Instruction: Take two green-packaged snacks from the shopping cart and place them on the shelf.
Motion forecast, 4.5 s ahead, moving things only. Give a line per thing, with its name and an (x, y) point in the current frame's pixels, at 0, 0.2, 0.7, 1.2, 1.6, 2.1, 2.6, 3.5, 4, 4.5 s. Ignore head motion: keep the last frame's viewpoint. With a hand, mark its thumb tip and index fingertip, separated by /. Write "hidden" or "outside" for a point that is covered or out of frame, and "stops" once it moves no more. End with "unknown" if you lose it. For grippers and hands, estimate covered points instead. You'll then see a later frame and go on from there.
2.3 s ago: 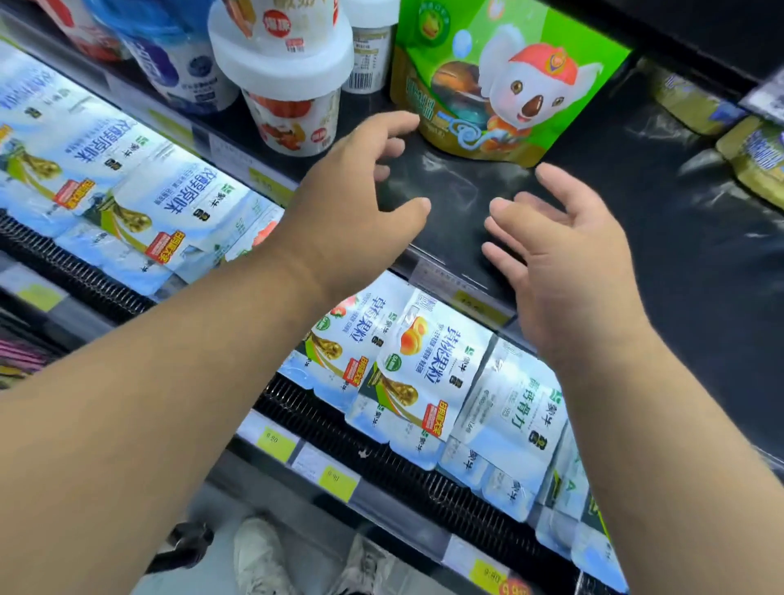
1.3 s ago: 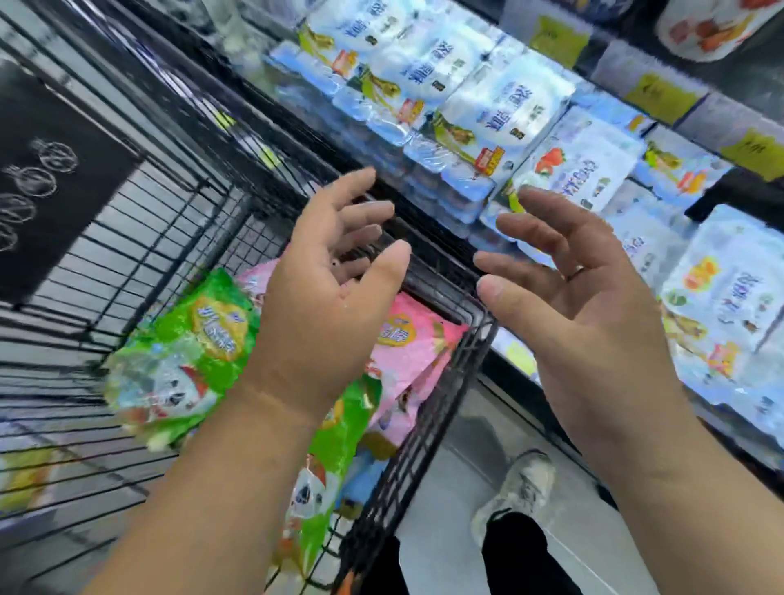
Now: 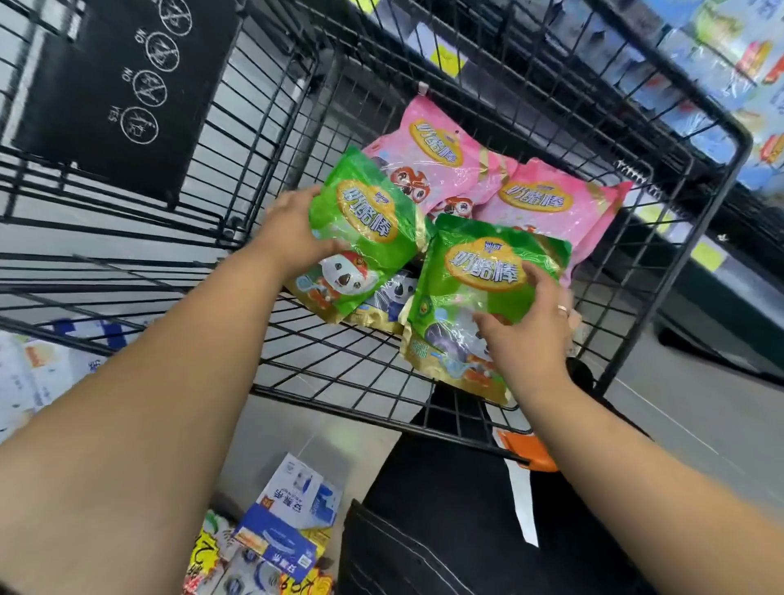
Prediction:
green koala snack pouch: (358, 236) (358, 235) (371, 256) (391, 249) (410, 220) (538, 88) outside outside outside outside
green koala snack pouch: (480, 307) (483, 304) (476, 310) (490, 305) (545, 273) (773, 137) outside outside outside outside
left hand: (344, 246)/(319, 189) (337, 257)/(308, 210) (350, 277)/(354, 259) (375, 282)/(381, 246) (388, 273)/(383, 215) (478, 164)/(484, 88) outside outside unknown
right hand: (473, 311)/(522, 264) (482, 322)/(546, 290) (458, 336)/(481, 329) (471, 333)/(490, 317) (515, 314)/(532, 283) (689, 214)/(709, 163) outside outside outside outside

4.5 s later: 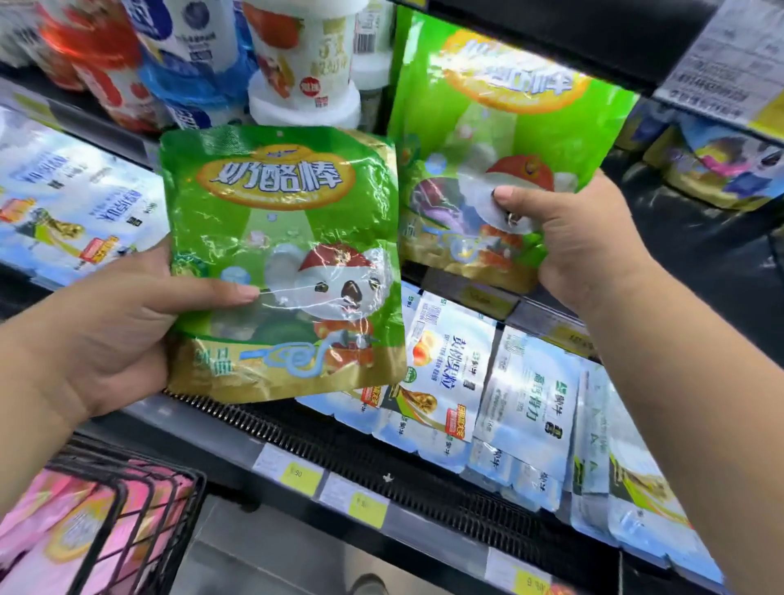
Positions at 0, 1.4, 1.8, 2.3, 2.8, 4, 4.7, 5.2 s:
green koala snack pouch: (285, 263) (314, 284) (336, 272) (395, 265) (441, 224) (467, 131) (472, 118) (478, 118)
green koala snack pouch: (496, 153) (464, 102) (462, 106) (461, 90) (461, 90) hidden hidden hidden
left hand: (205, 380)/(262, 280) (293, 324)/(308, 268) (314, 314)/(325, 256) (368, 310)/(374, 253) (410, 242)/(410, 220) (426, 193)/(376, 120) (436, 201)/(402, 156) (436, 203)/(409, 149)
right hand: (491, 196)/(507, 158) (459, 170)/(491, 132) (481, 185)/(532, 155) (429, 284)/(432, 271) (472, 260)/(475, 241) (465, 210)/(517, 157) (463, 191)/(514, 169) (468, 195)/(527, 154)

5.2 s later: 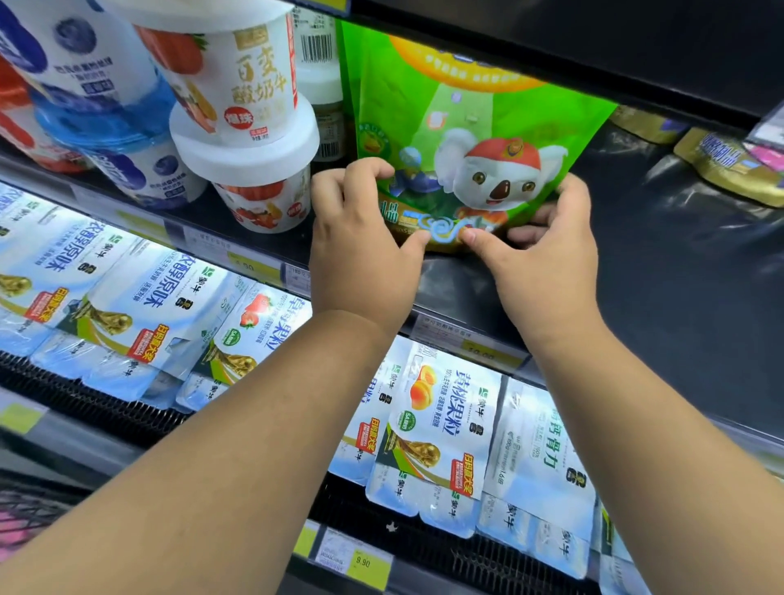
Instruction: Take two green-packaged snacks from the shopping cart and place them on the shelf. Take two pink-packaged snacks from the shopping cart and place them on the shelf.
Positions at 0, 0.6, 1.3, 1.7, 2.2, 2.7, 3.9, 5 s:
green koala snack pouch: (470, 135) (471, 186) stops
left hand: (425, 238)/(387, 177) (292, 310)/(259, 221) unknown
right hand: (464, 228)/(536, 172) (336, 348)/(400, 259) unknown

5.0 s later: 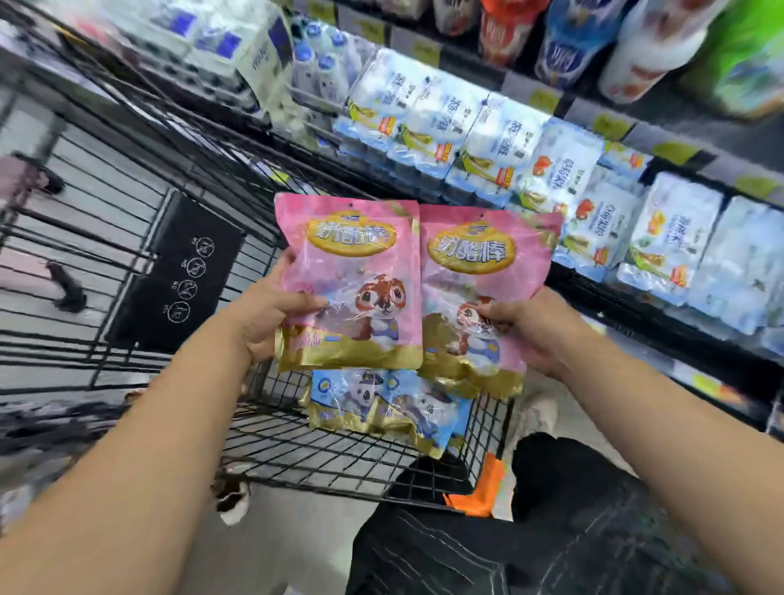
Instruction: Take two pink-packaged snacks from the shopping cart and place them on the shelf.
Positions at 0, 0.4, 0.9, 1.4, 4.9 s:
pink koala snack pouch: (350, 282) (417, 208) hidden hidden hidden
pink koala snack pouch: (478, 298) (669, 203) outside outside outside
left hand: (327, 315)/(318, 249) (370, 277)/(345, 141) unknown
right hand: (483, 314)/(483, 295) (677, 242)/(672, 192) outside outside outside

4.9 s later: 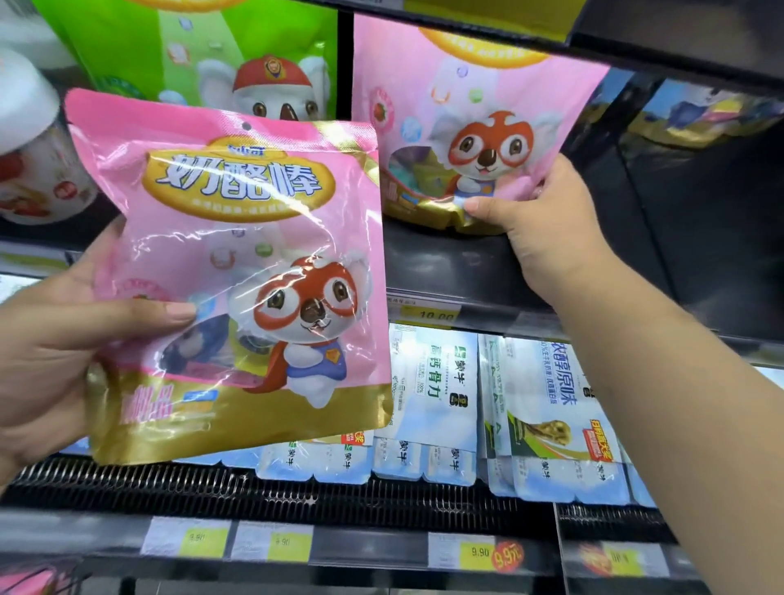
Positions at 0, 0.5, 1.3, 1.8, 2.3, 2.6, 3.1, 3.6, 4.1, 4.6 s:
pink koala snack pouch: hidden hidden (321, 262) (378, 241) (430, 195) (444, 172) (460, 159) (468, 161) (470, 134) (461, 119)
pink koala snack pouch: (468, 123) (461, 98) (445, 64) (447, 70) hidden hidden hidden hidden hidden hidden
right hand: (457, 212)/(490, 161) (456, 171)/(495, 126) (448, 134)/(485, 89) (460, 234)/(450, 211) (472, 248)/(468, 204) (479, 211)/(489, 167) (481, 231)/(518, 162) (496, 227)/(536, 172) (480, 207)/(532, 148) (467, 185)/(518, 151)

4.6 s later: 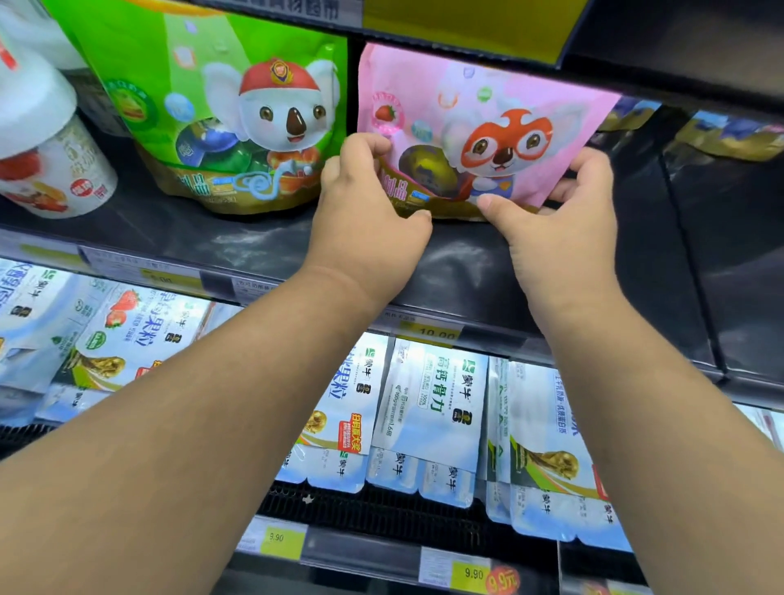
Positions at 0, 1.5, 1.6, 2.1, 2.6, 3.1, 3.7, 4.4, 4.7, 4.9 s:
pink koala snack pouch: (475, 129) (429, 149) hidden hidden hidden hidden hidden hidden hidden hidden
left hand: (427, 216)/(388, 152) (366, 254)/(284, 162) (321, 285)/(224, 178) unknown
right hand: (480, 198)/(539, 164) (451, 236)/(520, 183) (423, 251)/(505, 172) unknown

